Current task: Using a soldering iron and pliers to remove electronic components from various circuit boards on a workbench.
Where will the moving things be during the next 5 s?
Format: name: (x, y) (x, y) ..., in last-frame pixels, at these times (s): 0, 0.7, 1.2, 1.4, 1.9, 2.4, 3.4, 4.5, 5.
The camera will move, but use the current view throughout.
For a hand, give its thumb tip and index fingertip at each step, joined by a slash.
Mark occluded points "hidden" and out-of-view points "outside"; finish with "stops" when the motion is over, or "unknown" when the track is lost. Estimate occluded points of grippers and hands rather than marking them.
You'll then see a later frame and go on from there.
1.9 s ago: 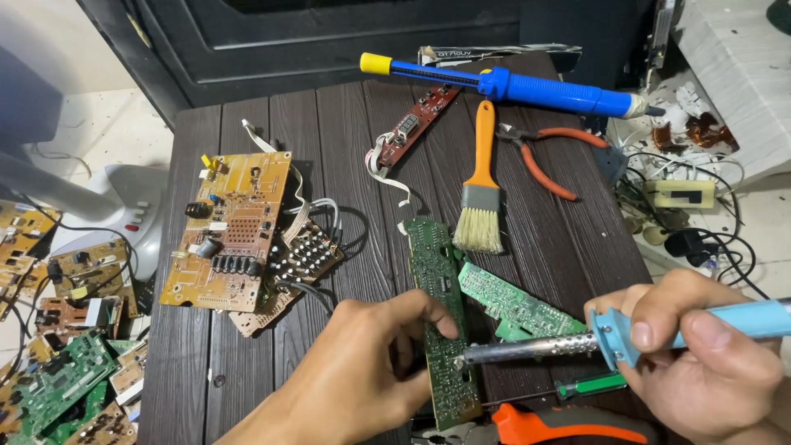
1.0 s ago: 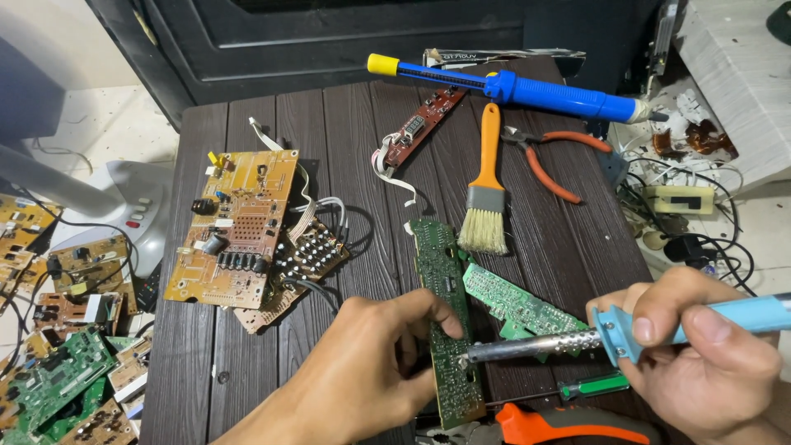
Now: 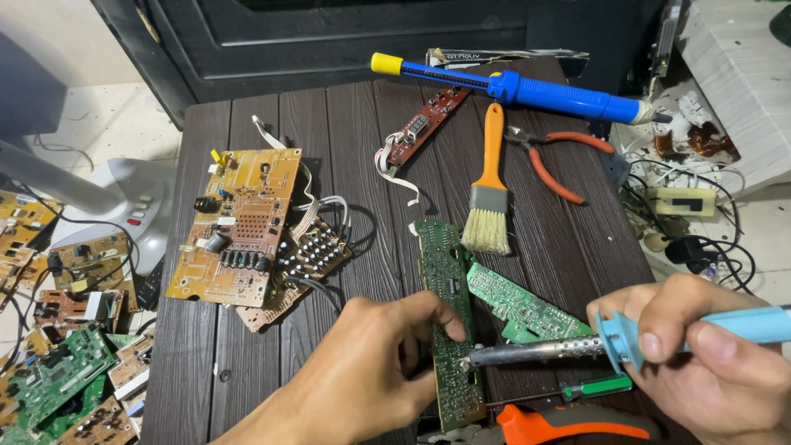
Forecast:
light blue soldering iron: (619, 342) (623, 356) stops
left hand: (435, 374)/(453, 344) (431, 375)/(454, 343) (431, 375)/(454, 343) (428, 376)/(453, 344) (411, 373)/(455, 334) (429, 379)/(460, 333) (443, 383)/(457, 336) (436, 382)/(456, 333) (426, 387)/(456, 336)
right hand: (701, 336)/(662, 359) (702, 381)/(668, 391) (706, 382)/(668, 391) (706, 384)/(668, 393) (662, 367)/(665, 386) (714, 373)/(669, 387) (714, 369)/(669, 387) (704, 379)/(663, 389) (703, 379)/(665, 389)

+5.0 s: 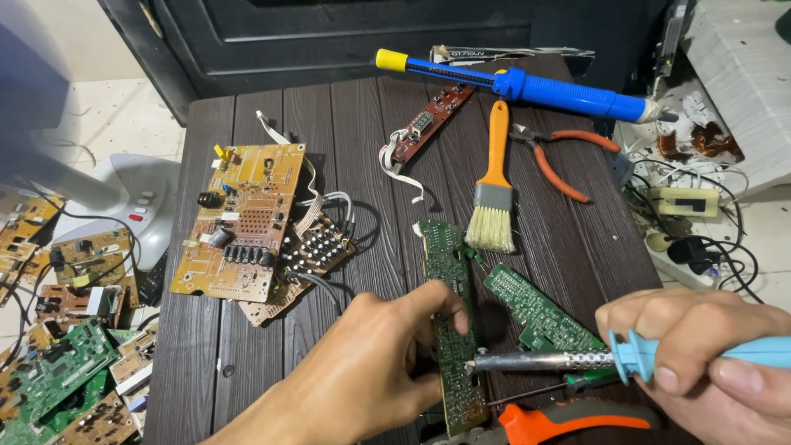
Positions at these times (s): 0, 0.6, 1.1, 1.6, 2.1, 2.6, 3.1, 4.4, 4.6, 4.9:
left hand: (430, 385)/(460, 334) (426, 380)/(458, 330) (426, 378)/(459, 332) (427, 379)/(458, 334) (423, 378)/(456, 329) (420, 381)/(453, 326) (421, 379)/(452, 328) (422, 380)/(444, 329) stops

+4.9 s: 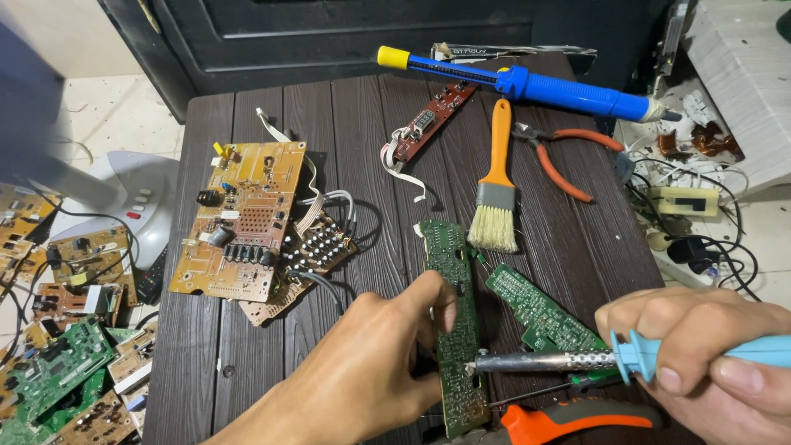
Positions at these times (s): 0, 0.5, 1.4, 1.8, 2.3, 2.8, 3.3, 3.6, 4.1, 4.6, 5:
light blue soldering iron: (632, 358) (629, 358) (632, 360) (630, 360) (626, 361) (626, 359) (642, 353) (668, 349) outside outside (681, 332)
long rectangular green circuit board: (457, 329) (457, 329) (457, 329) (456, 329) (456, 329) (456, 329) (458, 327) (442, 317) (417, 322) stops
left hand: (427, 382)/(444, 328) (422, 381)/(440, 332) (419, 380)/(439, 337) (418, 380)/(438, 335) (419, 378)/(434, 337) (418, 377)/(435, 340) (416, 374)/(451, 319) (403, 350)/(433, 306) (369, 369)/(376, 335) outside outside
right hand: (715, 377)/(676, 390) (714, 377)/(676, 390) (712, 377)/(674, 390) (718, 377)/(679, 391) (714, 377)/(672, 390) (710, 376)/(672, 390) (734, 369)/(689, 383) (758, 373)/(704, 382) outside outside/(782, 353) (708, 379)/(656, 352)

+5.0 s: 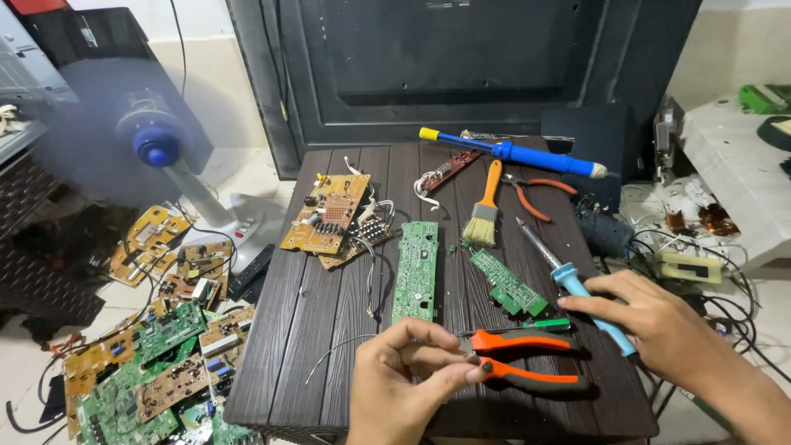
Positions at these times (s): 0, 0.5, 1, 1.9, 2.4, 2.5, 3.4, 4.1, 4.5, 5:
light blue soldering iron: (567, 277) (567, 276) (567, 274) (558, 256) (565, 266) (567, 271) (573, 341) stops
small silver electronic component: (473, 360) (448, 366) (445, 366) (511, 349) (488, 330) (483, 325) (448, 307) stops
left hand: (477, 373)/(455, 347) (457, 382)/(442, 344) (456, 381)/(452, 368) (502, 367)/(502, 362) (483, 342)/(478, 333) (477, 337)/(475, 329) (444, 318)/(444, 311) stops
right hand: (603, 326)/(566, 303) (623, 312)/(579, 279) (583, 301)/(593, 279) (526, 359)/(520, 353) (586, 293)/(602, 268) (582, 299)/(603, 286) (609, 372)/(602, 330) (608, 367)/(600, 325) (604, 365)/(599, 330) (600, 367)/(598, 331)

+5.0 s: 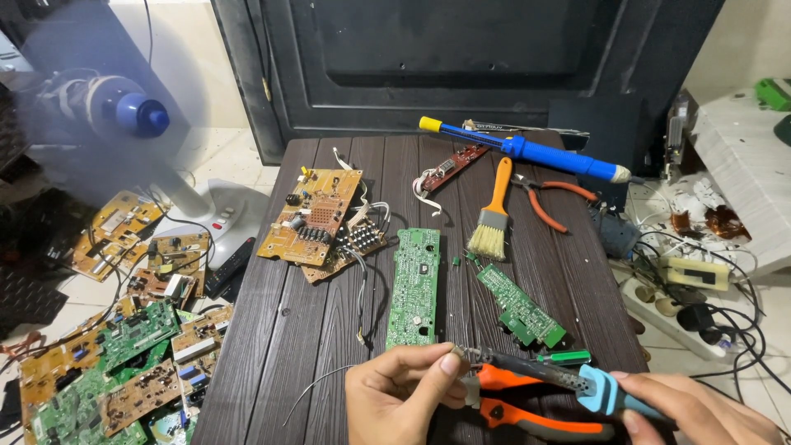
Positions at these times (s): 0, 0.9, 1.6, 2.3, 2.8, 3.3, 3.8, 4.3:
light blue soldering iron: (597, 389) (602, 392) (603, 392) (606, 397) (604, 397) (606, 397) (608, 394) (623, 379)
left hand: (452, 365)/(452, 357) (458, 374)/(451, 361) (452, 368)/(450, 360) (444, 373)/(450, 359) (445, 376)/(451, 360) (451, 376)/(449, 360) (455, 383)/(453, 368) (454, 384)/(450, 368)
right hand: (629, 413)/(629, 373) (636, 416)/(632, 374) (637, 414)/(634, 374) (638, 420)/(638, 379) (636, 420)/(637, 379) (640, 419)/(639, 380) (641, 416)/(640, 377) (655, 412)/(659, 365)

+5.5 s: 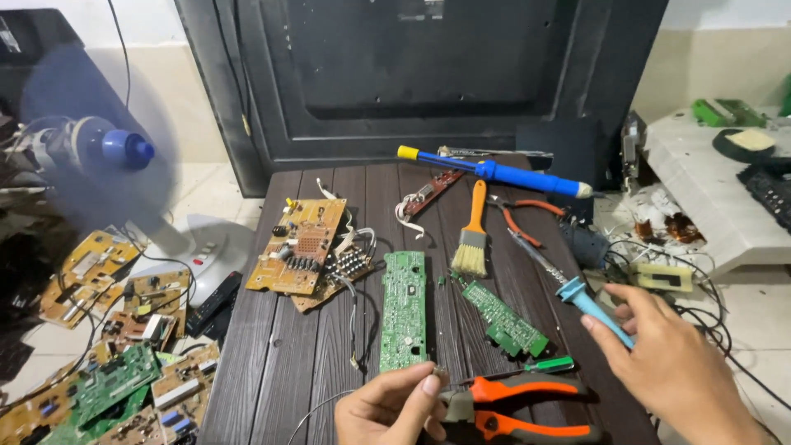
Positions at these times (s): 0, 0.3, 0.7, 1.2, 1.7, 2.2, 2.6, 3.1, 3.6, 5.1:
orange and black combination pliers: (508, 409) (508, 409) (489, 410) (546, 429) (537, 434) (538, 436) (545, 433) (727, 410) (565, 441) outside
small silver electronic component: (440, 372) (440, 377) (437, 375) (441, 399) (466, 401) (465, 398) (469, 394) (431, 420) (474, 425) (475, 444)
left hand: (433, 387)/(432, 375) (430, 390)/(431, 381) (430, 390)/(431, 375) (434, 414)/(429, 394) (454, 421)/(449, 405) (452, 420)/(449, 401) (461, 419)/(450, 400) (426, 432)/(420, 417) (473, 442)/(460, 421) outside
right hand: (599, 327)/(617, 294) (597, 332)/(610, 296) outside/(503, 380) (571, 419)/(548, 427) outside outside outside (733, 383)/(689, 370) outside/(573, 438) outside

